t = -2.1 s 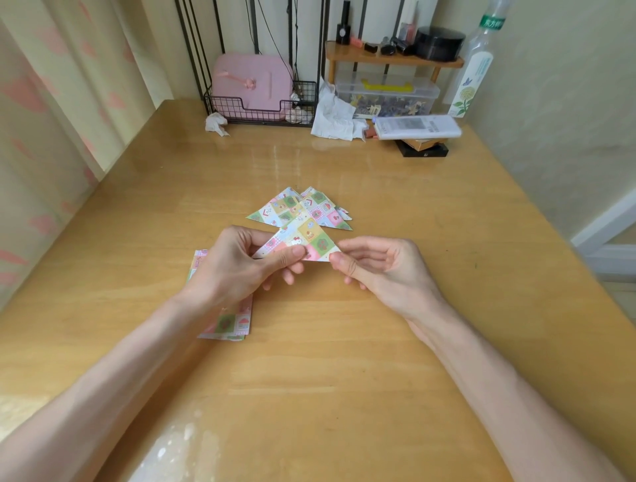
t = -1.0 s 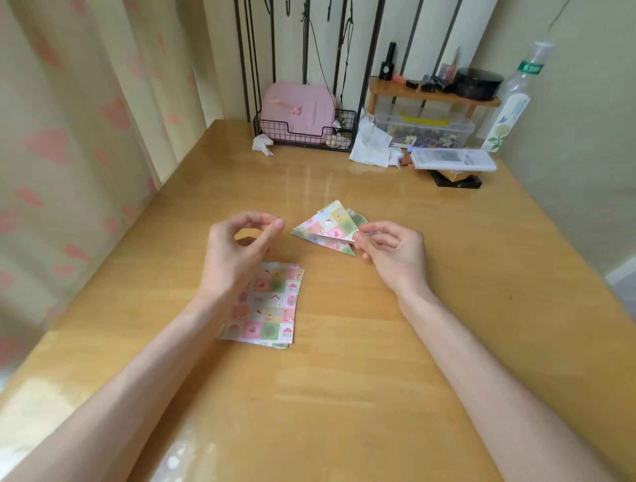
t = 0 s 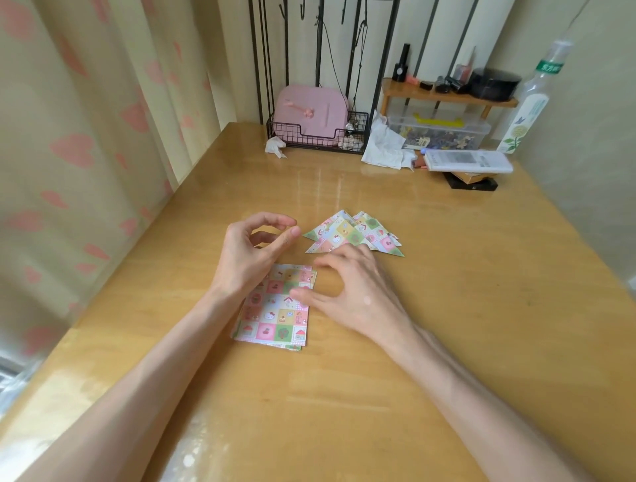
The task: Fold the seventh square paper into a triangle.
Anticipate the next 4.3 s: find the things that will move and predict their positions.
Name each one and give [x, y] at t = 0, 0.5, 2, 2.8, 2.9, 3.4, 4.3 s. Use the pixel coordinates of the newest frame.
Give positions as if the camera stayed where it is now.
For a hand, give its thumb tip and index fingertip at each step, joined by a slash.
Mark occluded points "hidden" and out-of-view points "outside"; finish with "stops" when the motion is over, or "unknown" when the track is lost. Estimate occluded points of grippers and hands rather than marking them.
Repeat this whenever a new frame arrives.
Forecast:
patterned origami sheet with white back: [276, 304] [278, 302] [406, 307] [402, 302] stops
left hand: [300, 228]/[294, 226] [299, 227]/[294, 227] [368, 327]/[366, 321] [375, 296]/[353, 305] [374, 297]/[352, 307] [378, 299]/[355, 310] [367, 298]/[351, 309]
right hand: [294, 292]/[313, 265] [287, 298]/[302, 271] [406, 331]/[409, 336] [399, 298]/[403, 300] [398, 295]/[402, 290] [399, 294]/[400, 301] [401, 292]/[407, 305]

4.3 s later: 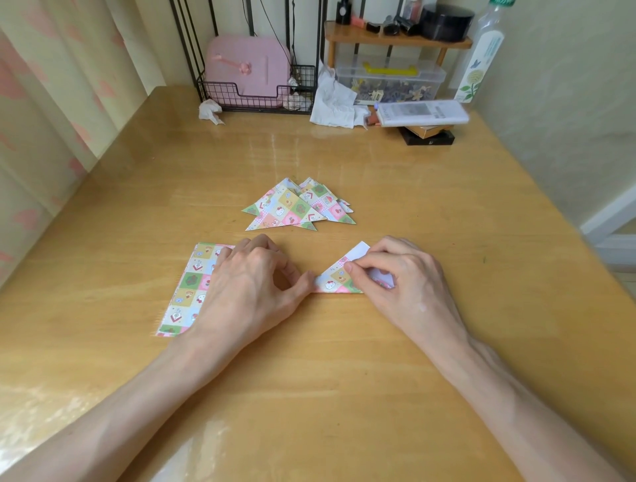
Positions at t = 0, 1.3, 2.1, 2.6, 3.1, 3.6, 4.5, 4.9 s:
left hand: [313, 273]/[296, 287] [320, 277]/[294, 287] [313, 283]/[312, 275] [307, 274]/[323, 277] [332, 283]/[321, 279] [330, 284]/[319, 278] [331, 286]/[317, 280] [340, 287]/[319, 282]
right hand: [350, 262]/[358, 275] [352, 261]/[355, 270] [352, 261]/[356, 270] [351, 261]/[355, 271] [351, 261]/[357, 272] [337, 279]/[353, 276] stops

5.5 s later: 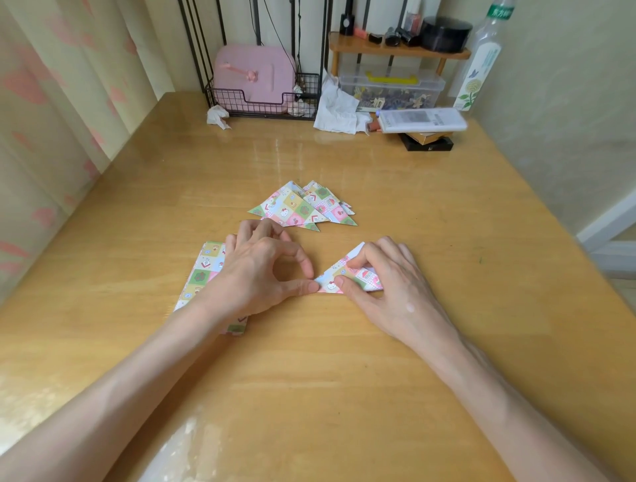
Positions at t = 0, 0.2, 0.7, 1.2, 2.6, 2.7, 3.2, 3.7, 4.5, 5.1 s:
left hand: [327, 287]/[312, 277] [324, 286]/[308, 273] [326, 288]/[304, 272] [325, 286]/[315, 268] [324, 285]/[339, 267] stops
right hand: [340, 280]/[354, 272] [339, 279]/[353, 272] [325, 285]/[352, 268] [330, 286]/[346, 249] [354, 282]/[384, 218] [357, 283]/[390, 217] [364, 287]/[395, 218] [374, 287]/[391, 228] [381, 289]/[394, 229] [342, 266]/[348, 256]

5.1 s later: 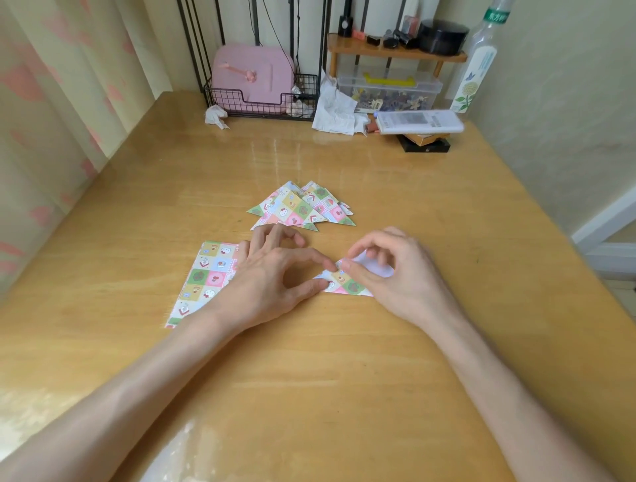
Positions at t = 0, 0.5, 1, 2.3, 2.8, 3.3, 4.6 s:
patterned origami sheet with white back: [355, 275] [345, 275] [350, 273] [338, 268] stops
left hand: [331, 280]/[335, 267] [314, 281]/[322, 269] [311, 283]/[316, 274] [304, 288]/[308, 279] [277, 276]/[307, 276] [276, 274]/[315, 272] [302, 283]/[314, 274]
right hand: [341, 266]/[347, 256] [312, 284]/[338, 277] [335, 288]/[343, 266] [305, 276]/[325, 236] [296, 284]/[321, 229] [287, 287]/[317, 225] [298, 281]/[330, 220]

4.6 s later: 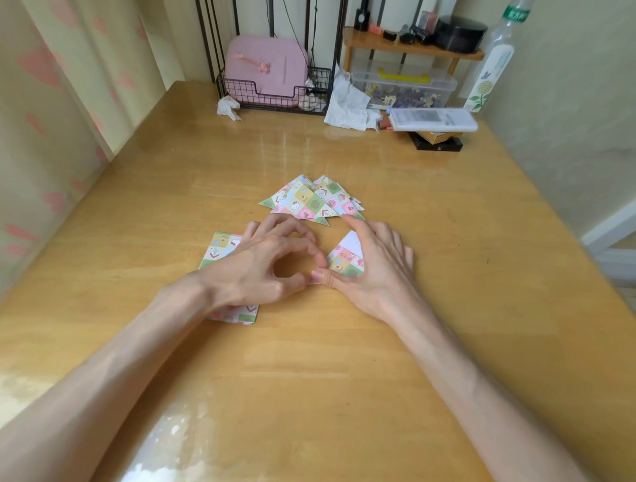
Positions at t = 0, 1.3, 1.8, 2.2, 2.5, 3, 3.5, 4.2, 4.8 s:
patterned origami sheet with white back: [348, 260] [354, 262] [354, 262] [354, 262] [354, 262] [348, 255] [346, 269] [350, 275] [343, 266]
left hand: [313, 277]/[326, 267] [329, 278]/[327, 265] [328, 277]/[326, 266] [327, 277]/[326, 269] [326, 277]/[325, 271] [328, 262]/[320, 246] [333, 280]/[338, 241] [314, 251]/[340, 259] [341, 280]/[343, 262]
right hand: [310, 274]/[343, 215] [349, 273]/[383, 209] [361, 275]/[375, 233] [368, 270]/[375, 227] [372, 265]/[372, 237] [354, 274]/[358, 249] [358, 257]/[361, 249] [359, 260]/[353, 237] [365, 258]/[358, 249]

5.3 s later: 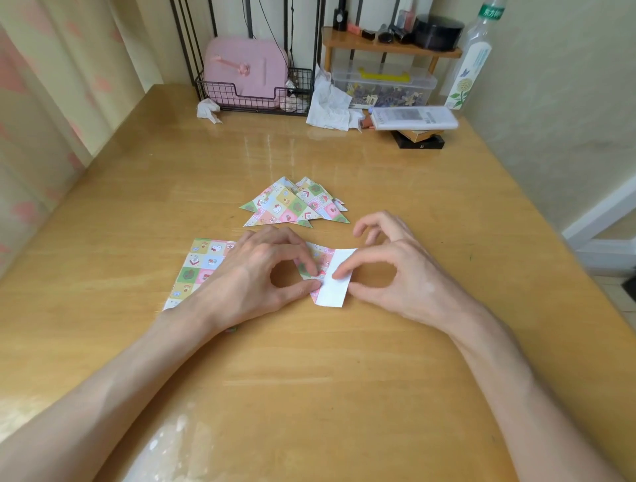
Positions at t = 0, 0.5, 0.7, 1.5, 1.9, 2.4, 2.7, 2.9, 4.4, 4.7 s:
left hand: [323, 284]/[318, 274] [319, 294]/[316, 284] [320, 296]/[318, 285] [327, 294]/[318, 285] [329, 296]/[318, 284] [329, 297]/[319, 284] [330, 296]/[323, 279] [330, 295]/[329, 281] [324, 288]/[319, 264] [330, 294]/[321, 266]
right hand: [345, 287]/[335, 277] [332, 293]/[327, 292] [328, 286]/[322, 282] [325, 282]/[318, 267] [332, 279]/[330, 261] [331, 282]/[329, 263] [333, 280]/[327, 262] [334, 281]/[326, 261] [324, 286]/[326, 253] [325, 285]/[325, 252]

